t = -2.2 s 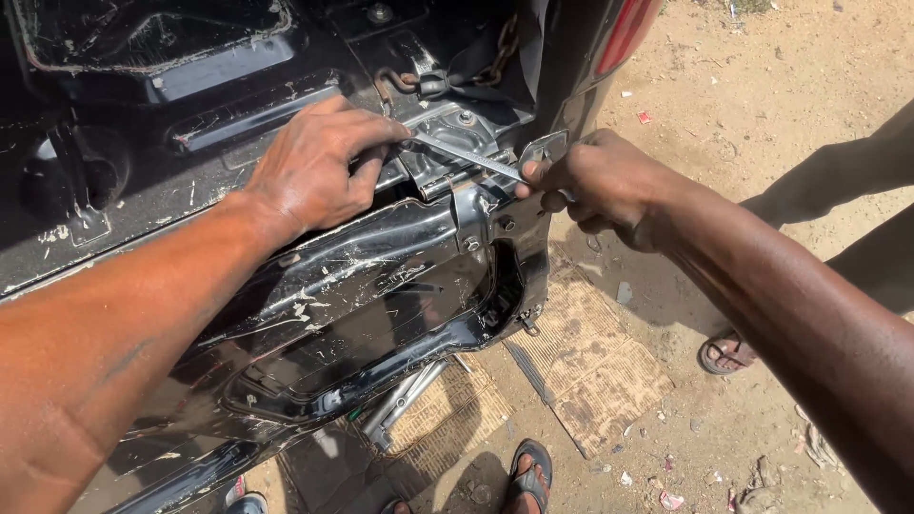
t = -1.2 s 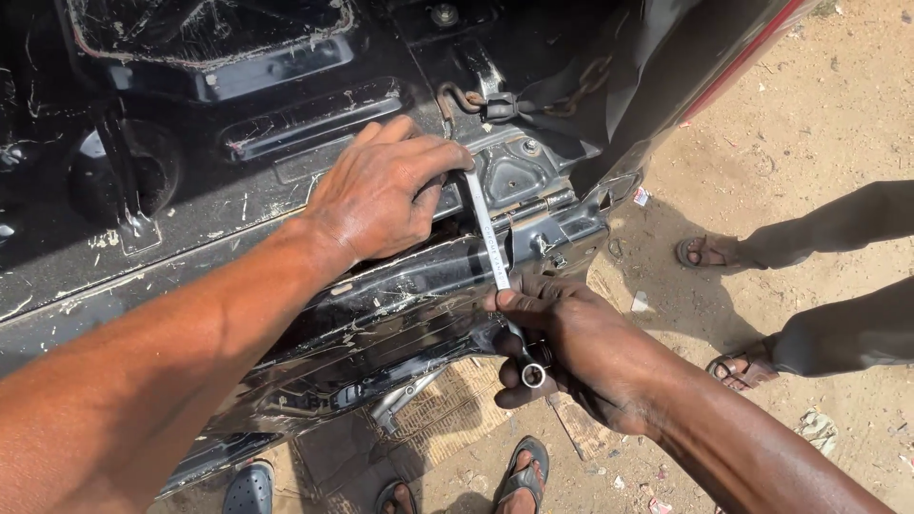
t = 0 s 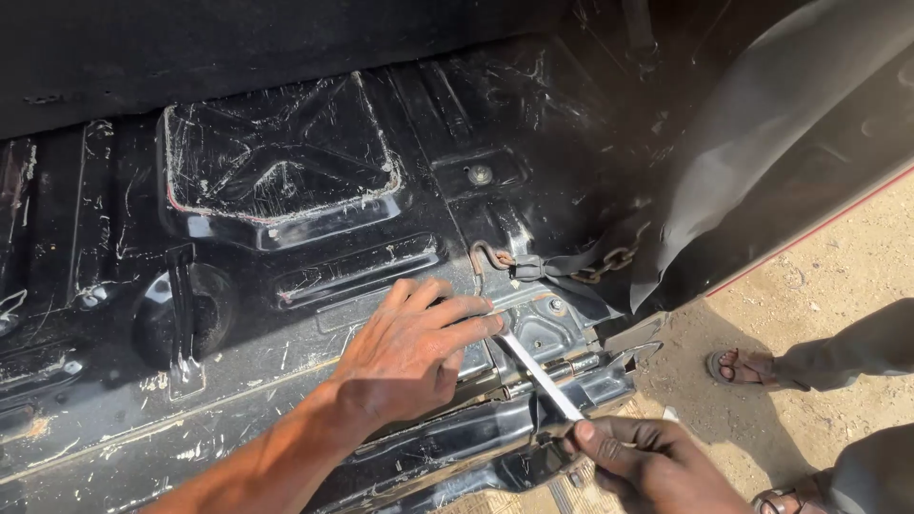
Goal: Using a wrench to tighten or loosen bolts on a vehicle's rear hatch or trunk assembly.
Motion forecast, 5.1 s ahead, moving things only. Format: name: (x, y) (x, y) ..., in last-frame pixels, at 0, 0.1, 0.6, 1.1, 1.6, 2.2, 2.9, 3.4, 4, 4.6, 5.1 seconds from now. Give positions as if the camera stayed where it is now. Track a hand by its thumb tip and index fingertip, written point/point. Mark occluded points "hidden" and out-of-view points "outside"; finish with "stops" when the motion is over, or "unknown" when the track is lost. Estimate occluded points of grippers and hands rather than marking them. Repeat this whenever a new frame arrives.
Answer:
silver ring wrench: (564, 405) (586, 347) (490, 425) (426, 418) (544, 413) (506, 419) (517, 406) (545, 405) (409, 360) (586, 342) (404, 371)
left hand: (448, 335)/(495, 323) (448, 332)/(494, 320) (442, 333)/(500, 318) (443, 338)/(500, 316) (436, 343)/(498, 317) (496, 312)/(497, 303) (476, 310)/(491, 307) (490, 297)/(511, 301) (470, 298)/(496, 308) (492, 284)/(512, 287) (478, 287)/(499, 294)
right hand: (579, 417)/(576, 431) (605, 369)/(620, 394) (490, 456)/(484, 456) (408, 429)/(387, 434) (556, 422)/(549, 449) (510, 450)/(507, 456) (499, 436)/(496, 455) (556, 405)/(540, 429) (380, 383)/(372, 373) (591, 361)/(606, 397) (399, 364)/(375, 369)

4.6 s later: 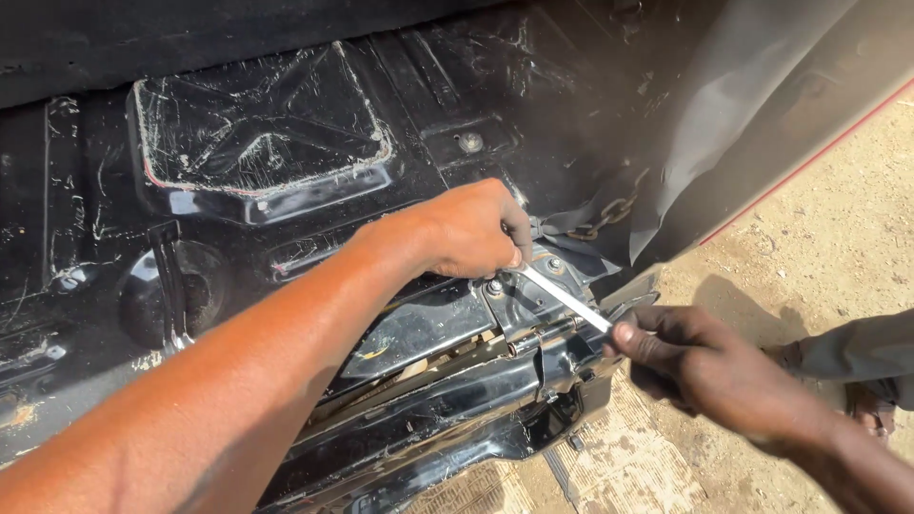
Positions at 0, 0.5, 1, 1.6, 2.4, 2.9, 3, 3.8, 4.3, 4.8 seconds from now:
silver ring wrench: (593, 317) (412, 355) (604, 308) (385, 348) (569, 358) (503, 386) (581, 347) (391, 359) (400, 340) (387, 319)
left hand: (497, 263)/(516, 266) (483, 267)/(503, 273) (497, 271)/(518, 273) (493, 276)/(505, 281) (492, 274)/(514, 281) (499, 275)/(510, 277) (498, 277)/(510, 279) (501, 273)/(507, 271) (499, 264)/(518, 257) (483, 274)/(509, 274)
right hand: (599, 334)/(615, 371) (408, 346)/(382, 355) (614, 321)/(615, 342) (398, 333)/(380, 351) (585, 375)/(585, 397) (490, 381)/(471, 403) (575, 355)/(574, 381) (380, 348)/(381, 362) (386, 317)/(386, 335) (359, 315)/(335, 319)

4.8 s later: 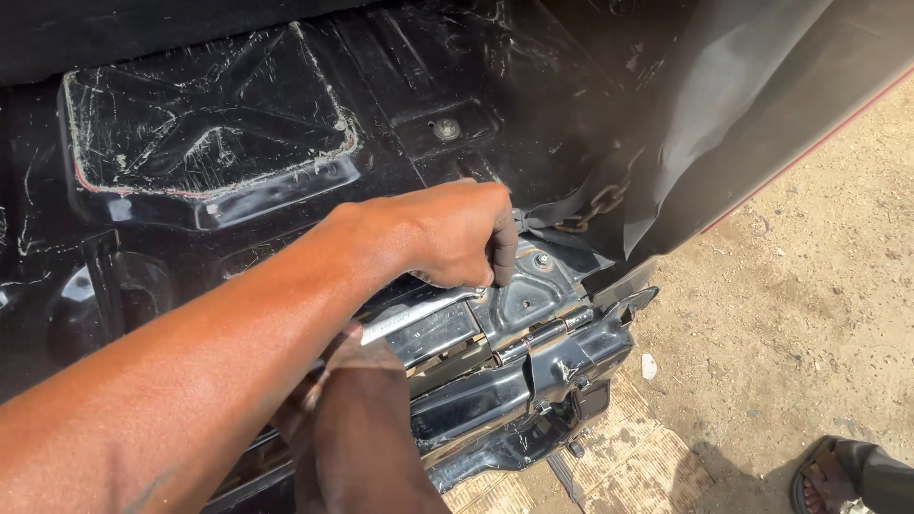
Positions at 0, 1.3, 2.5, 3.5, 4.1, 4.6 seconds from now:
silver ring wrench: (374, 331) (509, 386) (408, 371) (374, 357) (606, 275) (403, 372)
left hand: (478, 281)/(505, 281) (485, 283)/(497, 284) (486, 283)/(502, 286) (476, 281)/(495, 285) (496, 267)/(518, 270) (475, 278)/(498, 288)
right hand: (344, 328)/(317, 333) (502, 404)/(496, 417) (393, 381)/(388, 365) (350, 352)/(342, 350) (667, 300)/(659, 273) (393, 358)/(370, 376)

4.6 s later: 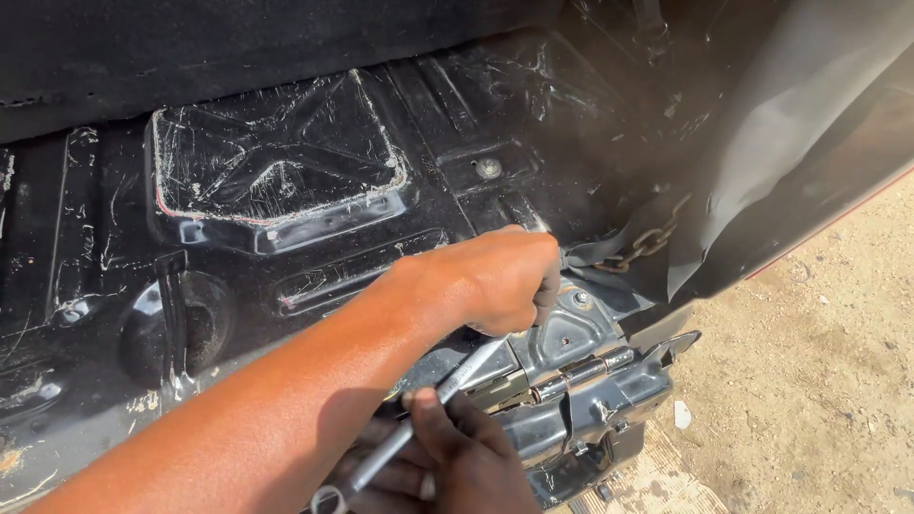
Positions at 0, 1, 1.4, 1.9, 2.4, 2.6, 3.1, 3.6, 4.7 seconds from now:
silver ring wrench: (436, 401) (469, 419) (632, 349) (688, 408) (625, 388) (659, 360) (666, 362) (695, 381) (644, 392)
short metal bolt: hidden hidden (531, 319) (476, 320) (422, 321) (400, 321) stops
left hand: (508, 312)/(530, 322) (510, 320)/(532, 331) (517, 334)/(543, 324) (513, 334)/(516, 322) (488, 294)/(454, 256) (593, 338)/(569, 284) (600, 343)/(587, 302) (606, 332)/(597, 291) (579, 329)/(601, 286)
right hand: (427, 388)/(403, 404) (455, 422)/(452, 424) (657, 380)/(666, 380) (731, 444)/(726, 468) (638, 402)/(624, 437) (685, 381)/(694, 425) (691, 380)/(696, 419) (878, 384)/(889, 375) (680, 423)/(665, 443)

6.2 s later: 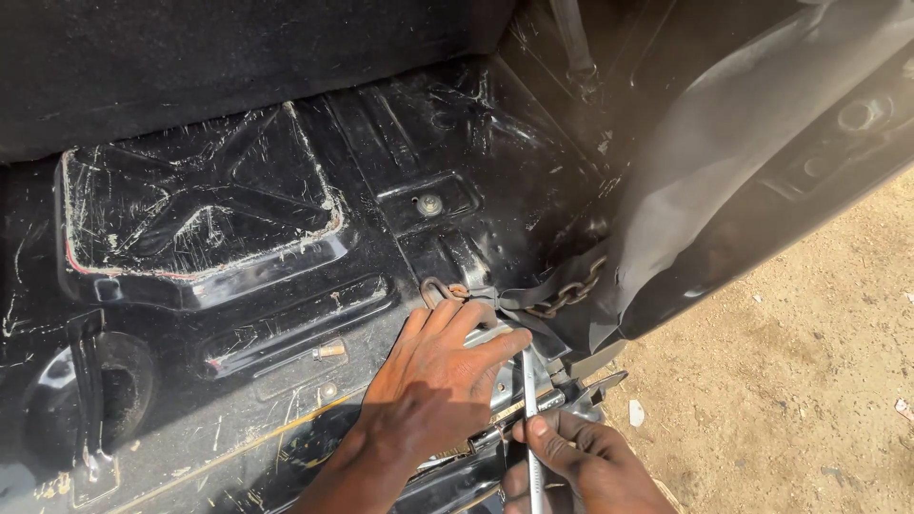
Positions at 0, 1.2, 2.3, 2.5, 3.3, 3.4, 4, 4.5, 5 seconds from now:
silver ring wrench: (531, 418) (593, 352) (551, 426) (493, 424) (492, 426) (506, 427) (557, 417) (613, 339) (503, 421)
right hand: (534, 409)/(520, 438) (605, 361)/(639, 392) (565, 445)/(555, 467) (498, 441)/(478, 458) (503, 448)/(481, 463) (513, 447)/(495, 467) (579, 447)/(562, 473) (641, 345)/(652, 375) (507, 435)/(487, 468)

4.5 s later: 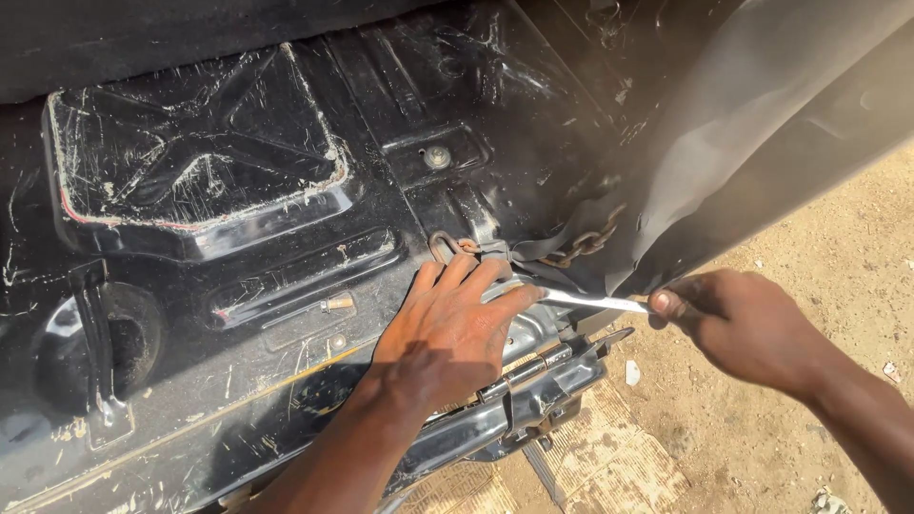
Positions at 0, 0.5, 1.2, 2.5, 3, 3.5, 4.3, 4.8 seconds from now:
silver ring wrench: (626, 304) (514, 386) (574, 374) (517, 386) (499, 385) (608, 329) (602, 357) (565, 384)
right hand: (655, 310)/(664, 341) (519, 401)/(498, 433) (599, 404)/(587, 421) (520, 386)/(501, 410) (500, 384)/(481, 402) (627, 357)/(629, 370) (617, 379)/(615, 393) (580, 394)/(565, 425)

